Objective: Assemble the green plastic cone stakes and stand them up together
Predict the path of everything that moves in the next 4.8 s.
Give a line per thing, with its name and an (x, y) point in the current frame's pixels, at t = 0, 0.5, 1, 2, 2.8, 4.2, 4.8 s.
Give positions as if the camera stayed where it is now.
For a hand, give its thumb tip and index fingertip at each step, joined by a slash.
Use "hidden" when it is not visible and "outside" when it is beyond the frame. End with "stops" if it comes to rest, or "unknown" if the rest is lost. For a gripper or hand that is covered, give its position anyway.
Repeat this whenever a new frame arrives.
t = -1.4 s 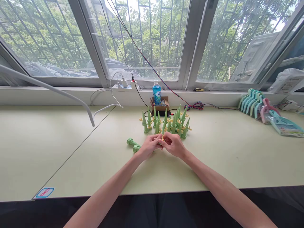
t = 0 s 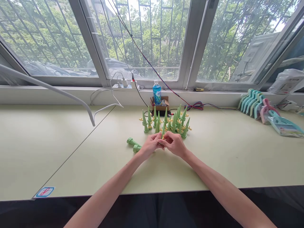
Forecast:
small yellow plastic valve: (163, 139) (164, 133) (166, 137) hidden hidden (163, 133) (165, 130)
left hand: (163, 133)/(165, 141) (163, 134)/(160, 137) (163, 138)/(161, 142) (150, 135)/(154, 133) (154, 141)/(156, 140) (162, 133)/(161, 135) (158, 133)/(159, 133)
right hand: (159, 141)/(167, 142) (166, 132)/(168, 137) (168, 136)/(167, 139) (168, 135)/(169, 140) (168, 135)/(169, 140) (163, 137)/(163, 138) (168, 132)/(168, 133)

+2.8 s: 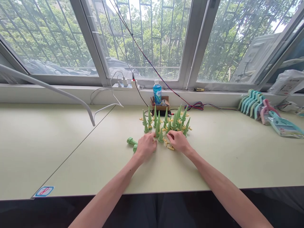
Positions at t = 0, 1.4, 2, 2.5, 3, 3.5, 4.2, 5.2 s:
left hand: (154, 141)/(156, 139) (162, 133)/(161, 135) (158, 132)/(159, 133) (163, 138)/(163, 135) (163, 136)/(161, 139) (164, 133)/(163, 137) (160, 131)/(159, 134) (160, 131)/(158, 134)
right hand: (168, 135)/(169, 140) (163, 137)/(163, 138) (168, 132)/(168, 133) (167, 132)/(167, 133) (167, 132)/(167, 132) (169, 131)/(169, 131) (168, 132)/(168, 133) (165, 135)/(165, 135)

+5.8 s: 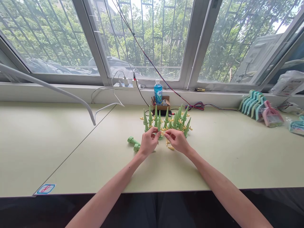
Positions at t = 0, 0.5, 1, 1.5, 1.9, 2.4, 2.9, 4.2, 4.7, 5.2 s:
right hand: (165, 134)/(165, 137) (166, 133)/(169, 141) (165, 136)/(165, 137) (164, 135)/(165, 137) (165, 135)/(167, 141) (164, 137)/(164, 137) (165, 134)/(170, 141) (164, 137)/(165, 137) (164, 137)/(166, 140) (165, 136)/(169, 142)

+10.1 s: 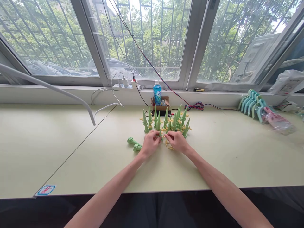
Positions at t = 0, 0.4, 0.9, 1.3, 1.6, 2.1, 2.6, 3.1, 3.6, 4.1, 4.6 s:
green plastic cone stake: (138, 148) (138, 148) (138, 148) (138, 148) (138, 148) (138, 148) (143, 150) (148, 153) (153, 155) (152, 158) (155, 145)
left hand: (162, 137)/(162, 136) (162, 136)/(162, 135) (152, 127)/(153, 128) (152, 133)/(154, 134) (154, 137)/(154, 142) (155, 134)/(151, 141) (152, 153)/(153, 152) (154, 154)/(155, 153) (161, 153)/(162, 154) (160, 153)/(162, 152) (160, 137)/(163, 135)
right hand: (166, 135)/(170, 141) (165, 137)/(168, 143) (165, 137)/(167, 143) (166, 136)/(165, 140) (166, 137)/(167, 141) (165, 142)/(167, 143) (164, 141)/(167, 142) (164, 140)/(166, 143) (165, 137)/(167, 140) (165, 136)/(166, 138) (166, 134)/(167, 136)

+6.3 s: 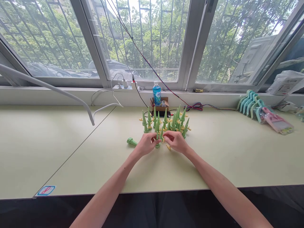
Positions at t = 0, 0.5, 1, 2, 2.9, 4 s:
left hand: (161, 140)/(158, 143) (162, 134)/(155, 139) stops

